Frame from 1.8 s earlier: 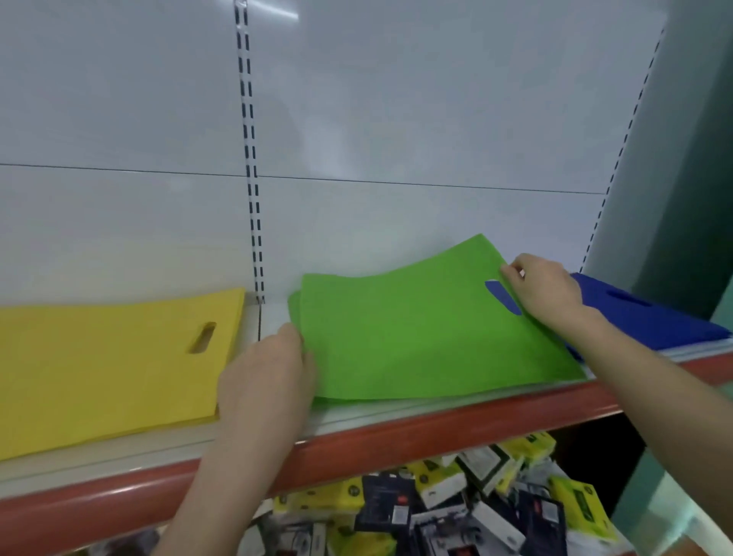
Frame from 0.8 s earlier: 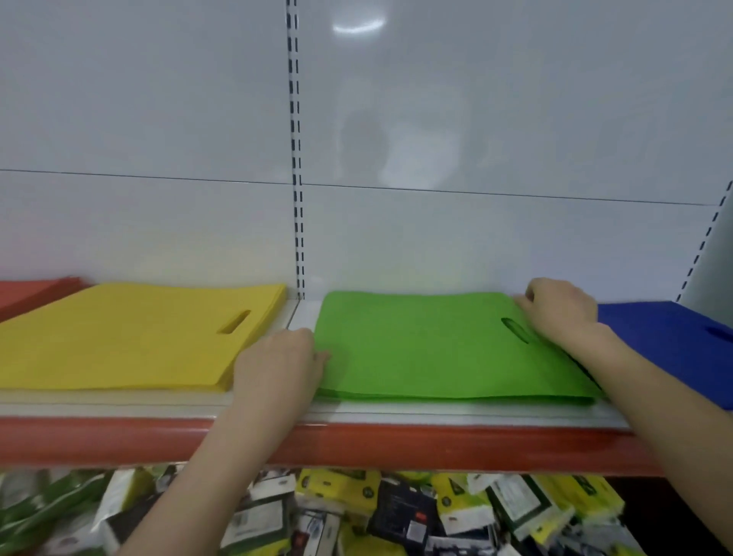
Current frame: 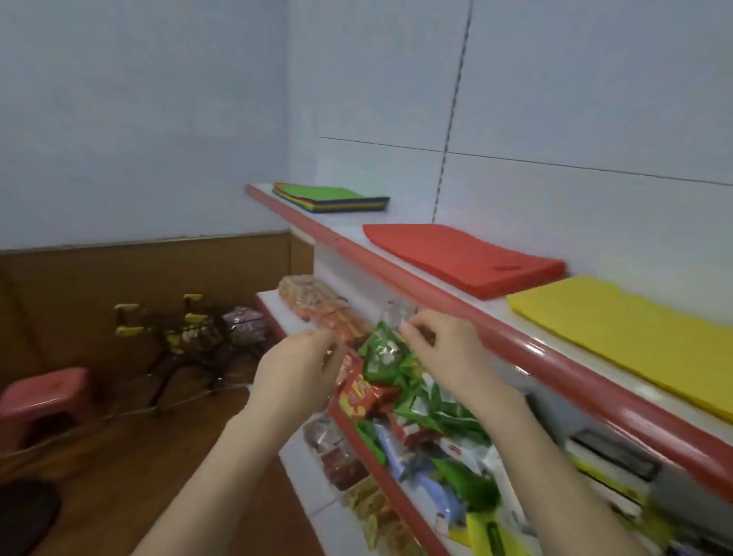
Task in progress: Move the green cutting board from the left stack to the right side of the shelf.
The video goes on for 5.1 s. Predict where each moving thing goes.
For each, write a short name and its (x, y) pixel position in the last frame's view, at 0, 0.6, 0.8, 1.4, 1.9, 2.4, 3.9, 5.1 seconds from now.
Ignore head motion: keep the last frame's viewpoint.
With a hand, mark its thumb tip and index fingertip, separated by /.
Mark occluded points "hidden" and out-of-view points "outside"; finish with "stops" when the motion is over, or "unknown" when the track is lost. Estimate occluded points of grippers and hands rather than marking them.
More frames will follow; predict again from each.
green flat bag with handle slot: (323, 193) (323, 193) (323, 193) (323, 193) (323, 193) (335, 201) (319, 182) (604, 489)
left hand: (345, 339)/(333, 352) (181, 277)/(181, 283) (177, 250)/(176, 257) (228, 192)/(230, 196) (290, 183)/(292, 187) (305, 188)/(305, 185) (301, 174)/(299, 175) (562, 316)/(557, 316)
right hand: (401, 320)/(404, 336) (218, 259)/(220, 269) (205, 236)/(207, 244) (250, 189)/(251, 196) (324, 181)/(327, 189) (374, 194)/(370, 193) (362, 159)/(373, 162) unknown

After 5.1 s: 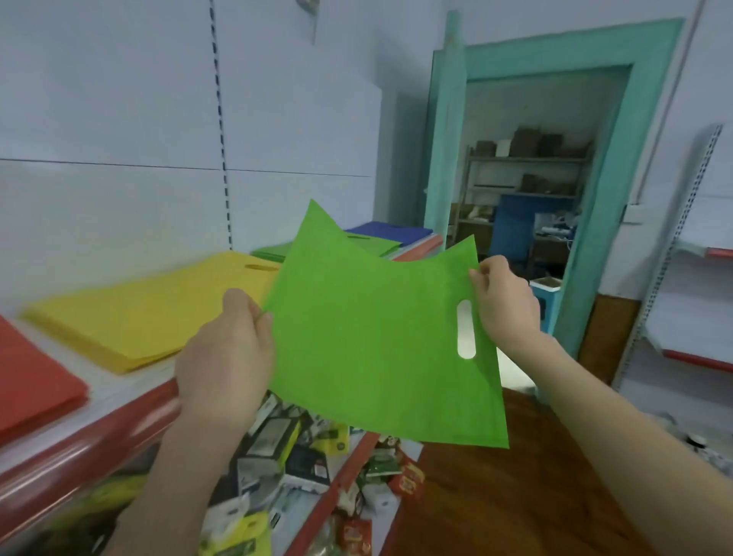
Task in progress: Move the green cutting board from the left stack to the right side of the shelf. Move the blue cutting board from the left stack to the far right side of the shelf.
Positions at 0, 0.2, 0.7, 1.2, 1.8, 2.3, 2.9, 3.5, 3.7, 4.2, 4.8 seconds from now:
green flat bag with handle slot: (384, 338) (399, 287) (368, 250) (342, 248) (333, 261) (335, 258) (317, 245) stops
left hand: (264, 306)/(250, 313) (313, 256)/(300, 261) (313, 237)/(304, 242) (314, 245)/(315, 249) (313, 259)/(306, 264) (321, 250)/(307, 258) (257, 300)/(226, 313) unknown
right hand: (474, 265)/(484, 269) (473, 231)/(480, 237) (415, 205)/(418, 210) (355, 204)/(355, 206) (343, 226)/(344, 229) (344, 217)/(346, 224) (212, 227)/(239, 245) unknown

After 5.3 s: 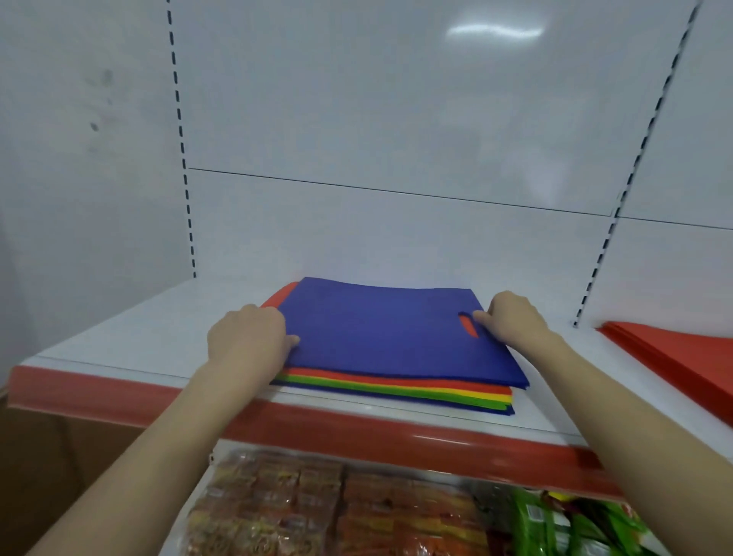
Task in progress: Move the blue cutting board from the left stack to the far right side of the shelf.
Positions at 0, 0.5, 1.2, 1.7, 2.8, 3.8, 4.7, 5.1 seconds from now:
blue flat bag with handle slot: (389, 332) (394, 331) (384, 330) (399, 287) outside hidden outside outside
left hand: (295, 327)/(266, 325) (307, 327)/(264, 331) (260, 323)/(262, 322) (269, 301)/(250, 315) outside outside outside outside
right hand: (477, 312)/(498, 323) (482, 299)/(491, 308) (481, 302)/(485, 303) (525, 255)/(528, 266) unknown

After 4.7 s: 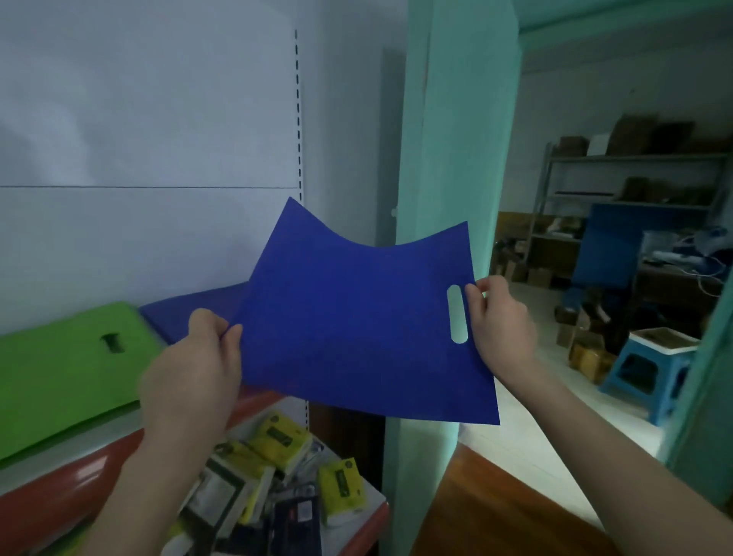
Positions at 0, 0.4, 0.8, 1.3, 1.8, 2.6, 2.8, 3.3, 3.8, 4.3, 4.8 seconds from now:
blue flat bag with handle slot: (361, 321) (309, 276) (275, 300) (269, 318) (273, 313) hidden hidden hidden hidden hidden hidden
left hand: (231, 332)/(214, 341) (198, 311)/(182, 317) (207, 326)/(187, 338) (210, 331)/(189, 343) (206, 329)/(186, 337) unknown
right hand: (468, 281)/(475, 290) (394, 229)/(401, 235) (337, 238)/(342, 244) (322, 269)/(327, 273) (321, 265)/(330, 276) unknown

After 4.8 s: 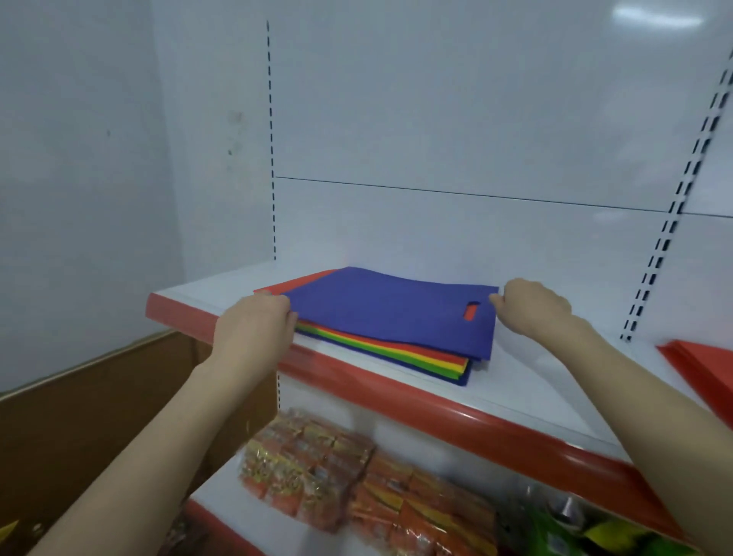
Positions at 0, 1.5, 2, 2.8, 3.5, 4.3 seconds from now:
blue flat bag with handle slot: (392, 307) (428, 285) outside hidden hidden hidden
left hand: (292, 304)/(279, 314) (311, 273)/(300, 280) (667, 400)/(632, 406) unknown
right hand: (497, 292)/(507, 302) (570, 271)/(588, 283) unknown

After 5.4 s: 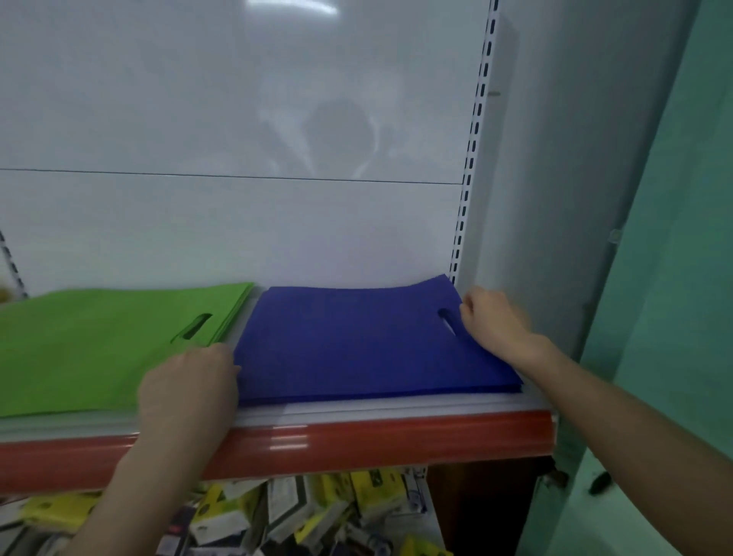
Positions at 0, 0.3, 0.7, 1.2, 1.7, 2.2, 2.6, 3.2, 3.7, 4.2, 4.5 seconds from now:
left hand: (240, 348)/(224, 355) (236, 352)/(228, 358) (238, 340)/(226, 358) outside unknown
right hand: (469, 300)/(472, 312) (471, 311)/(479, 327) (469, 292)/(480, 318) (191, 285)/(214, 311) outside unknown

